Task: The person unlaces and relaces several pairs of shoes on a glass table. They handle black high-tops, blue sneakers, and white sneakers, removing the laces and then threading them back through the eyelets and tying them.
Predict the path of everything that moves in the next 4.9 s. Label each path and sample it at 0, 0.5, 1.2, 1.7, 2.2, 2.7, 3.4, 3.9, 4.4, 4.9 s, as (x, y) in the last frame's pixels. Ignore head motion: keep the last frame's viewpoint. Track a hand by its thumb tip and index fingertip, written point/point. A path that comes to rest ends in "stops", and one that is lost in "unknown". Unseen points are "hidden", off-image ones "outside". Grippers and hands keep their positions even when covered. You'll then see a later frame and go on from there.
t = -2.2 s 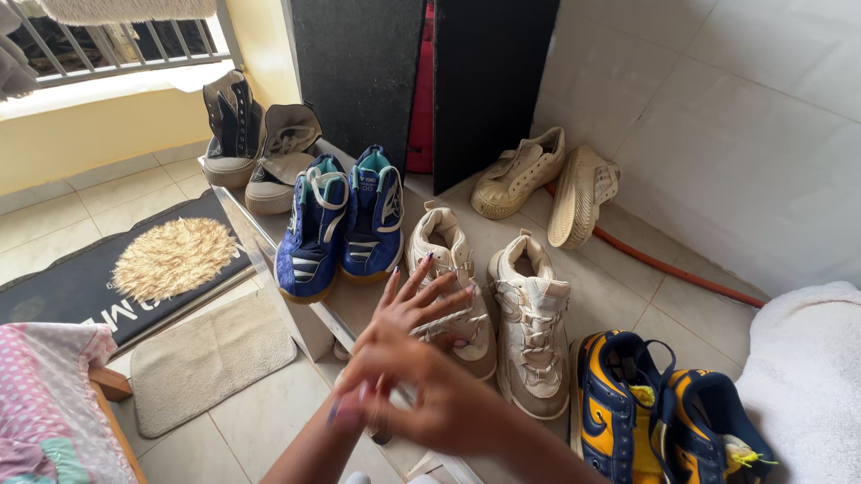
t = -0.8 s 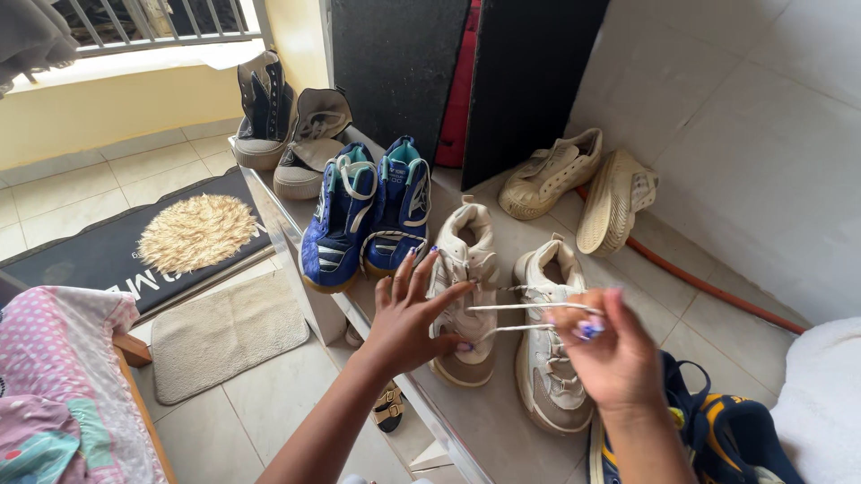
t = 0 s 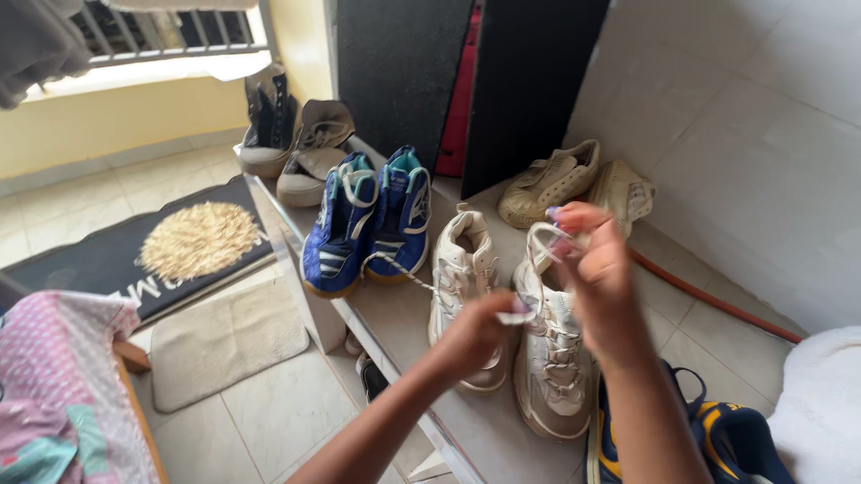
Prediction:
white and beige chunky sneaker: (465, 289) (451, 294) (459, 280) (443, 298) (449, 299) (442, 313) (450, 322) (453, 293) (630, 234) (723, 243)
white and beige chunky sneaker: (552, 343) (552, 343) (552, 343) (552, 343) (552, 343) (552, 343) (552, 343) (554, 322) (713, 274) (790, 290)
white shoelace: (534, 262) (497, 280) (605, 279) (507, 299) (513, 283) (516, 198) hidden hidden hidden hidden
left hand: (518, 326)/(531, 313) (506, 358)/(506, 252) (499, 309)/(498, 310) (476, 369)/(476, 287) (537, 330)/(530, 294) (496, 265)/(482, 225) (457, 271)/(463, 262) (467, 319)/(419, 255) (575, 247)/(578, 209) (683, 252)/(696, 220)
right hand: (562, 249)/(569, 224) (500, 290)/(484, 306) (534, 297)/(530, 297) (534, 276)/(533, 284) (528, 279)/(511, 274) (520, 202)/(518, 199) (460, 275)/(454, 264) (537, 328)/(547, 290) (687, 288)/(729, 287) (729, 282)/(764, 277)

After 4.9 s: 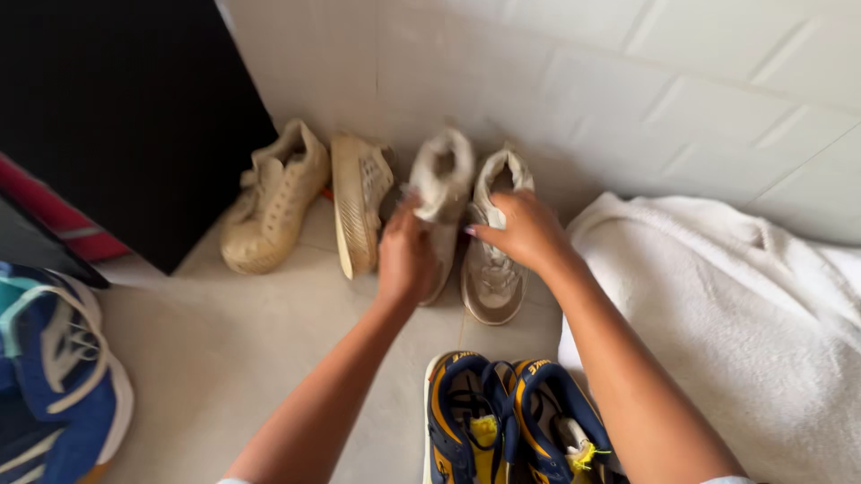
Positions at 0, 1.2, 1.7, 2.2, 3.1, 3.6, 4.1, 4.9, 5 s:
white and beige chunky sneaker: (436, 212) (414, 232) stops
yellow and navy Nike sneaker: (468, 428) (191, 469) (189, 449) (189, 449) (208, 422) (237, 417) (245, 411) (266, 425) (274, 428)
yellow and navy Nike sneaker: (562, 428) (310, 449) (291, 461) (365, 402) (414, 349) stops
navy shoelace: (468, 406) outside outside hidden outside (194, 454) (239, 402) (284, 351) (291, 349)
left hand: (423, 224)/(418, 189) (190, 454)/(188, 429) (273, 430)/(284, 410) outside outside (285, 410)/(278, 408) (241, 454)/(238, 384) (314, 389)/(323, 381) (308, 387)/(326, 382)
right hand: (472, 233)/(496, 214) (245, 405)/(252, 383) (217, 382)/(226, 385) (349, 457)/(300, 381) outside/(217, 433) (267, 344)/(250, 351) unknown

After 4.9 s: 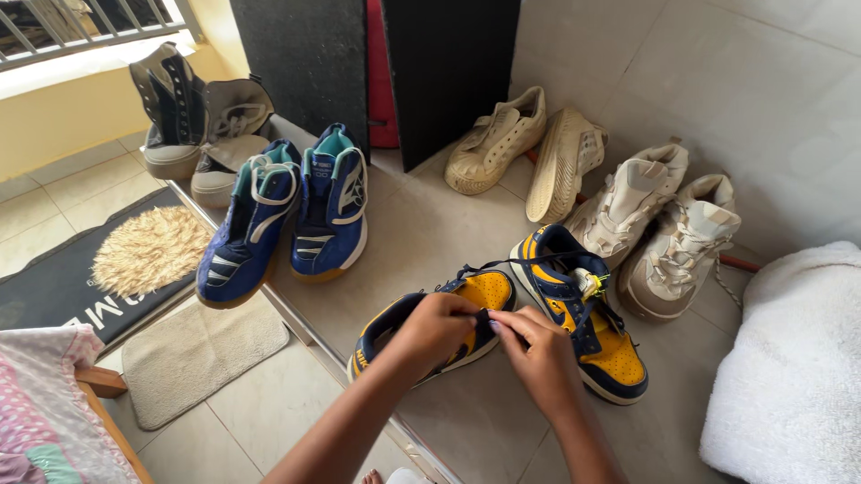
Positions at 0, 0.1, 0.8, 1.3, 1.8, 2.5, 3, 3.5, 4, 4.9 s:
yellow and navy Nike sneaker: (430, 329) (435, 334) (435, 336) (442, 339) (412, 350) (405, 354) (405, 375) (402, 371) (402, 363) (409, 357)
navy shoelace: (491, 269) (495, 271) (499, 269) (498, 276) (502, 273) (383, 281) (460, 302) (456, 260) (360, 297) (419, 300)
left hand: (475, 320)/(480, 318) (470, 315)/(483, 320) (472, 322)/(482, 314) (473, 321)/(472, 321) (437, 289)/(443, 289) (306, 156)/(310, 157) (412, 308)/(399, 289) (420, 287)/(400, 294) (307, 259)/(306, 274) (400, 271)/(388, 275)
right hand: (498, 324)/(498, 316) (497, 324)/(498, 317) (494, 323)/(502, 321) (492, 327)/(491, 306) (450, 326)/(471, 310) (500, 261)/(477, 237) (417, 280)/(404, 270) (465, 257)/(478, 219) (415, 324)/(466, 284) (431, 280)/(441, 268)

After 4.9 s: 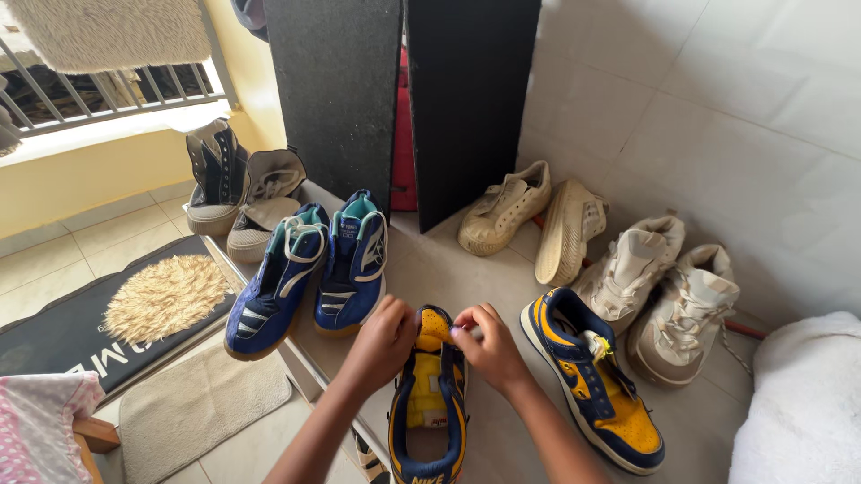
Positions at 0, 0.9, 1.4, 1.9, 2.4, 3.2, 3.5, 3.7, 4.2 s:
yellow and navy Nike sneaker: (429, 397) (425, 400) (420, 427) (424, 404) (418, 402) (420, 398) (418, 403) (421, 402) (425, 408)
navy shoelace: (437, 343) (283, 316) (489, 366) (555, 265) (471, 310) (469, 315) (471, 315) (475, 313) (374, 312)
left hand: (421, 315)/(410, 318) (134, 299)/(137, 287) (512, 227)/(524, 154) (406, 353)/(378, 328) (390, 350)/(393, 341) (390, 349)/(401, 344) (388, 336)/(399, 346) (404, 329)/(405, 344) (282, 225)/(277, 216)
right hand: (449, 324)/(457, 313) (428, 357)/(463, 309) (562, 239)/(545, 221) (690, 190)/(700, 200) (420, 344)/(416, 341) (408, 355)/(403, 351) (406, 343)/(404, 337) (415, 346)/(413, 337) (407, 376)/(415, 336)

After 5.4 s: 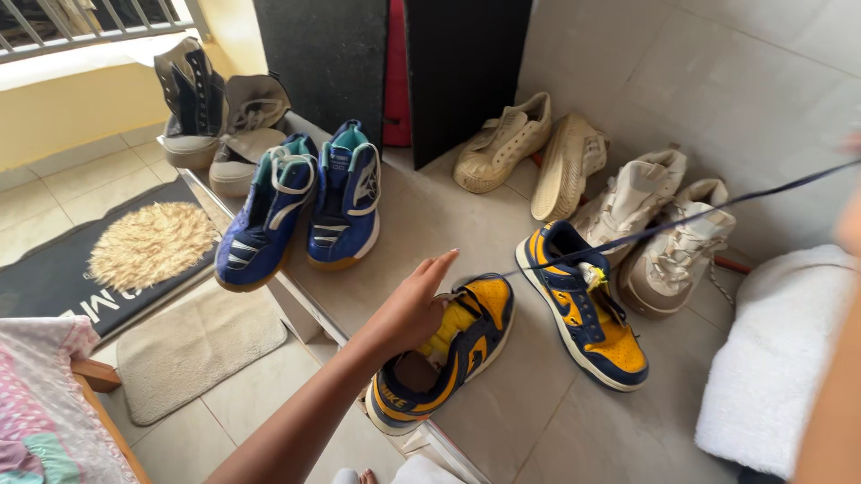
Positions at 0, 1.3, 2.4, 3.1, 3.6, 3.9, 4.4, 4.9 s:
yellow and navy Nike sneaker: (441, 352) (455, 353) (451, 373) (449, 363) (469, 365) (463, 366) (461, 359) (446, 343)
navy shoelace: hidden (461, 287) (478, 272) (422, 286) (454, 299) (455, 302) (492, 291) (476, 289)
left hand: (441, 302)/(453, 247) (466, 317)/(472, 308) (474, 274)/(483, 250) (455, 306)/(456, 310) (471, 307)/(472, 302) (472, 313)/(473, 318) (454, 324)/(447, 268) (429, 295)/(423, 301)

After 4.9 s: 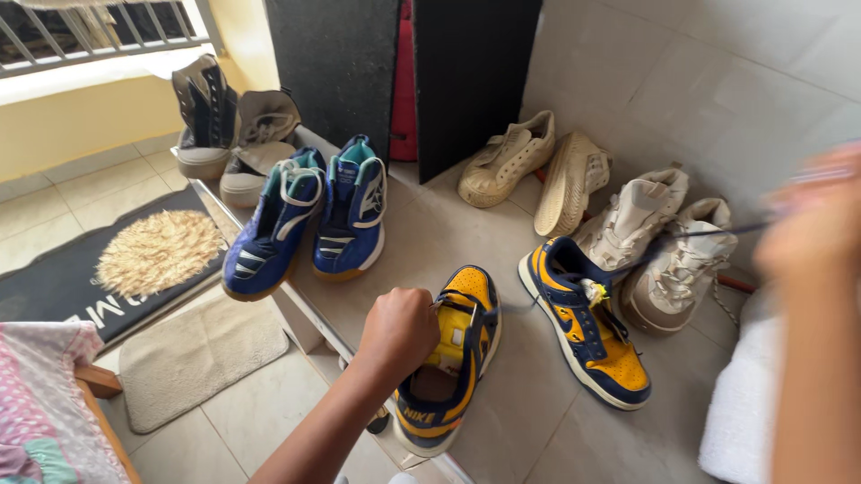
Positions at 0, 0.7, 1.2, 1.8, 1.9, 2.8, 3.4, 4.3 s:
yellow and navy Nike sneaker: (447, 359) (448, 358) (442, 357) (449, 366) (454, 359) (456, 318) (449, 320) (446, 318)
navy shoelace: (476, 306) (453, 302) (451, 295) (484, 230) (704, 25) (510, 350) (497, 291) (584, 290)
left hand: (430, 312)/(424, 317) (435, 296)/(430, 305) (437, 292)/(432, 307) (522, 229)/(492, 138) (494, 315)/(482, 212) (464, 298)/(480, 309) (478, 327)/(473, 301) (481, 340)/(467, 284)

